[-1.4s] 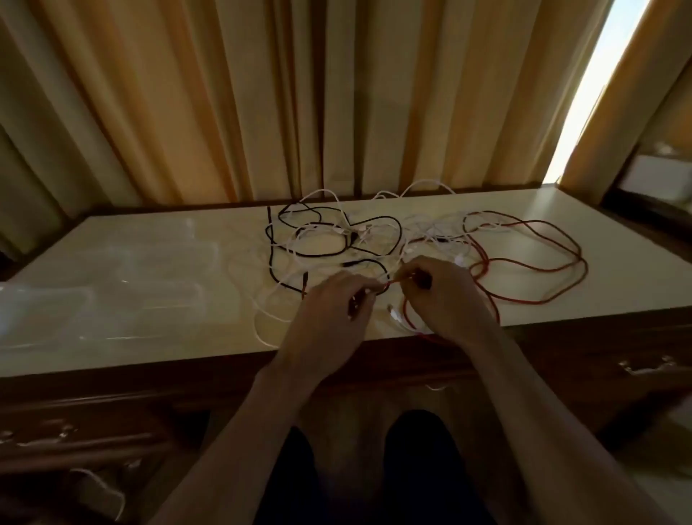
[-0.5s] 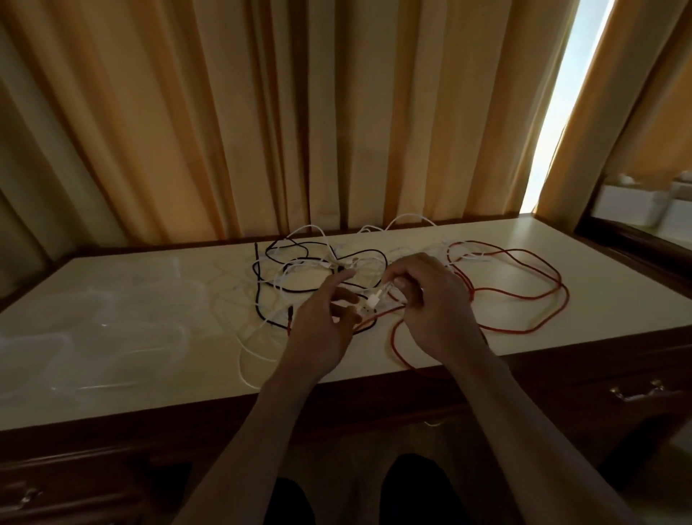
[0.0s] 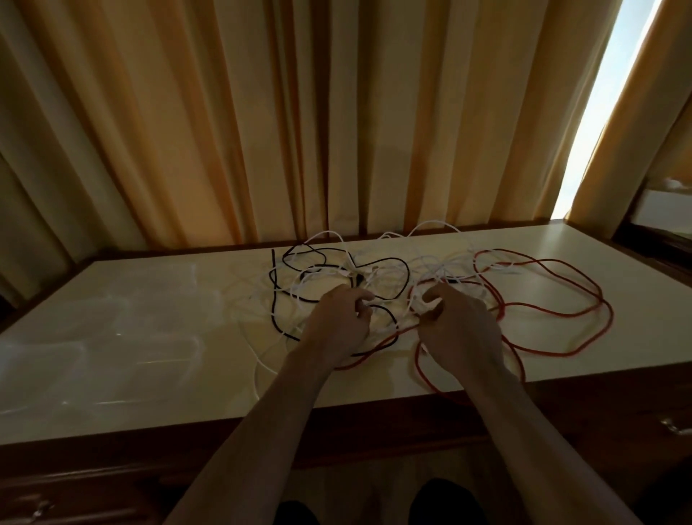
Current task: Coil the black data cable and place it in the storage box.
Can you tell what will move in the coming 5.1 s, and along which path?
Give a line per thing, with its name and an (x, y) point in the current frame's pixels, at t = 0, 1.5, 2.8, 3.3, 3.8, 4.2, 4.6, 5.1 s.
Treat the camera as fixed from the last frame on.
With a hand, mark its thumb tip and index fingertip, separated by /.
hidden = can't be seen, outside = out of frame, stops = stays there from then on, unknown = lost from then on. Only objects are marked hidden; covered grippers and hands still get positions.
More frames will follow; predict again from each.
black data cable: (353, 268) (358, 231) (349, 177) (399, 145) (416, 127) (355, 243) (351, 224) (354, 225)
left hand: (365, 300)/(371, 291) (314, 216)/(317, 206) (339, 162)/(358, 168) (356, 162)/(356, 160) (371, 200)/(377, 199) (322, 274)/(322, 269) (352, 249)/(353, 228) (342, 223)/(344, 217)
right hand: (426, 316)/(424, 294) (361, 223)/(350, 228) (381, 201)/(371, 205) unknown

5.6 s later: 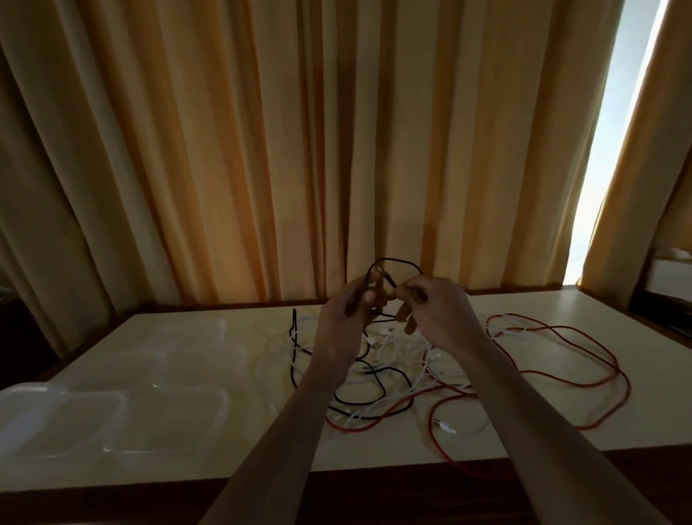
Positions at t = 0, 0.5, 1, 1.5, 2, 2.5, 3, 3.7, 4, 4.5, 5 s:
black data cable: (381, 288) (383, 312) (377, 308) (382, 309) (390, 294) (382, 299) (382, 315) (383, 289) (390, 288) (391, 284) (386, 281)
left hand: (372, 290)/(378, 275) (377, 294)/(395, 296) (360, 294)/(380, 294) (363, 291)/(382, 273) (380, 321)/(385, 311) (369, 298)/(373, 294) (366, 278)/(370, 267) (375, 258)/(390, 253) (377, 247)/(386, 236) (369, 274)/(386, 275) (377, 298)/(391, 283)
right hand: (401, 289)/(394, 296) (397, 273)/(386, 284) (391, 286)/(391, 284) (390, 302)/(385, 288) (406, 293)/(402, 286) (389, 305)/(385, 305) (387, 306)/(385, 300) (399, 274)/(391, 274) (401, 261)/(392, 270) (412, 271)/(401, 277) (398, 281)/(389, 284)

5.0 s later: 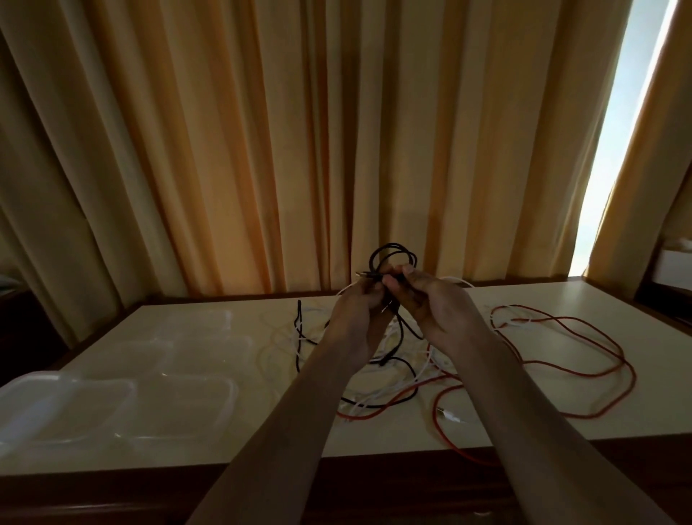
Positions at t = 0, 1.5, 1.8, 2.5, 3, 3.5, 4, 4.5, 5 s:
black data cable: (391, 271) (370, 297) (378, 312) (372, 292) (365, 284) (377, 290) (385, 298) (387, 310) (378, 318)
left hand: (382, 287)/(396, 273) (356, 284)/(361, 284) (364, 301)/(377, 298) (366, 283)/(371, 298) (341, 272)/(350, 286) (355, 267)/(368, 289) (364, 271)/(381, 289) (370, 283)/(384, 306) (365, 271)/(370, 307)
right hand: (403, 271)/(394, 274) (436, 286)/(426, 266) (409, 271)/(394, 255) (376, 323)/(369, 318) (393, 320)/(386, 314) (403, 303)/(400, 292) (403, 312)/(393, 298) (389, 296)/(385, 284) (412, 295)/(407, 289)

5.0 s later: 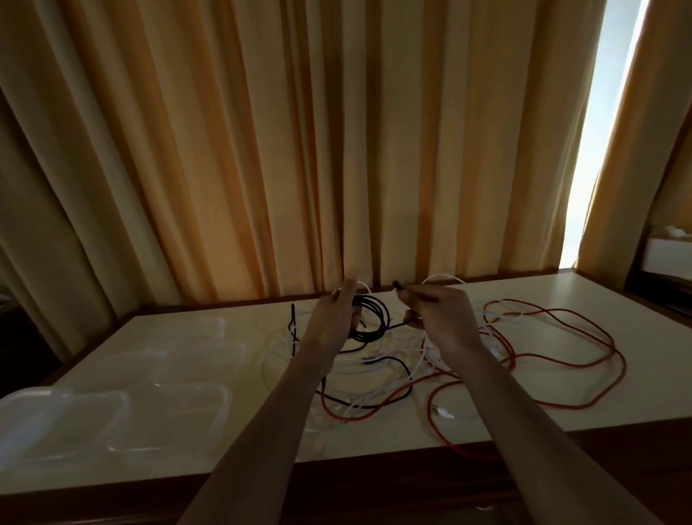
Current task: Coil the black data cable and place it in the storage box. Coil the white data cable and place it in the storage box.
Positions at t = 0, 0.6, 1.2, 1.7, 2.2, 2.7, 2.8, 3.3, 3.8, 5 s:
black data cable: (369, 318) (382, 320) (394, 317) (389, 320) (385, 317) (280, 355) (235, 370) (197, 423) (186, 427) (186, 427)
left hand: (353, 272)/(360, 308) (362, 268)/(388, 298) (367, 294)/(378, 300) (366, 295)/(370, 311) (372, 316)/(373, 299) (255, 347)/(252, 339) (213, 365)/(207, 358) (166, 414)/(160, 411) (242, 366)/(249, 358) (382, 347)/(387, 340)
right hand: (402, 294)/(396, 288) (385, 316)/(373, 295) (395, 304)/(384, 289) (391, 307)/(384, 299) (383, 309)/(386, 303) (281, 349)/(281, 345) (242, 362)/(242, 357) (205, 406)/(210, 402) (260, 356)/(252, 357) (421, 339)/(426, 342)

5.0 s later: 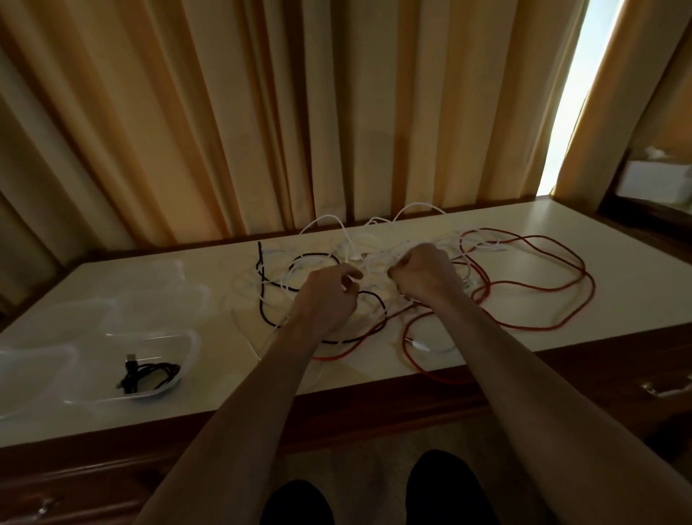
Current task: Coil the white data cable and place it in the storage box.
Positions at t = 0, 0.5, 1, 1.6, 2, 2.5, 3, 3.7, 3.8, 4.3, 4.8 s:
white data cable: (376, 284) (344, 171) (345, 258) (322, 152) (317, 175) (267, 169) (313, 221) (334, 260) (332, 263) (314, 244) (330, 257)
left hand: (355, 281)/(360, 274) (313, 201)/(290, 174) (308, 209)/(333, 225) (278, 200)/(302, 211) (331, 193)/(332, 186) (291, 156)/(310, 166) (356, 203)/(353, 187) (341, 233)/(337, 248) (329, 230)/(342, 251) (309, 224)/(309, 225) (301, 237)/(310, 240)
right hand: (396, 271)/(401, 274) (378, 163)/(372, 153) (364, 289)/(387, 282) (367, 176)/(361, 188) (306, 134)/(292, 132) (350, 210)/(353, 224) (334, 127)/(317, 119) (342, 209)/(335, 201) (340, 222)/(338, 201) (367, 211)/(356, 222) (359, 231)/(379, 219)

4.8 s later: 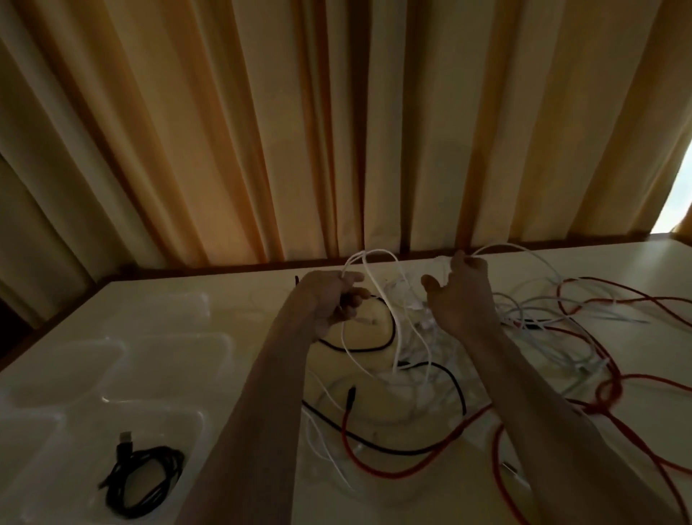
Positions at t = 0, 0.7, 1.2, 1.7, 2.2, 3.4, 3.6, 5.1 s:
white data cable: (385, 308) (397, 309) (392, 288) (397, 277) (399, 271) (400, 285) (390, 286) (368, 296)
left hand: (350, 281)/(360, 284) (350, 260)/(364, 256) (331, 249)/(361, 263) (368, 279)/(377, 274) (373, 269)/(387, 260) (388, 283)/(399, 287) (380, 294)/(400, 285) (349, 267)/(354, 267)
right hand: (425, 278)/(451, 262) (381, 291)/(382, 282) (408, 263)/(405, 266) (413, 267)/(406, 264) (395, 276)/(386, 277) (405, 281)/(408, 255) (388, 283)/(392, 260) (382, 285)/(366, 277)

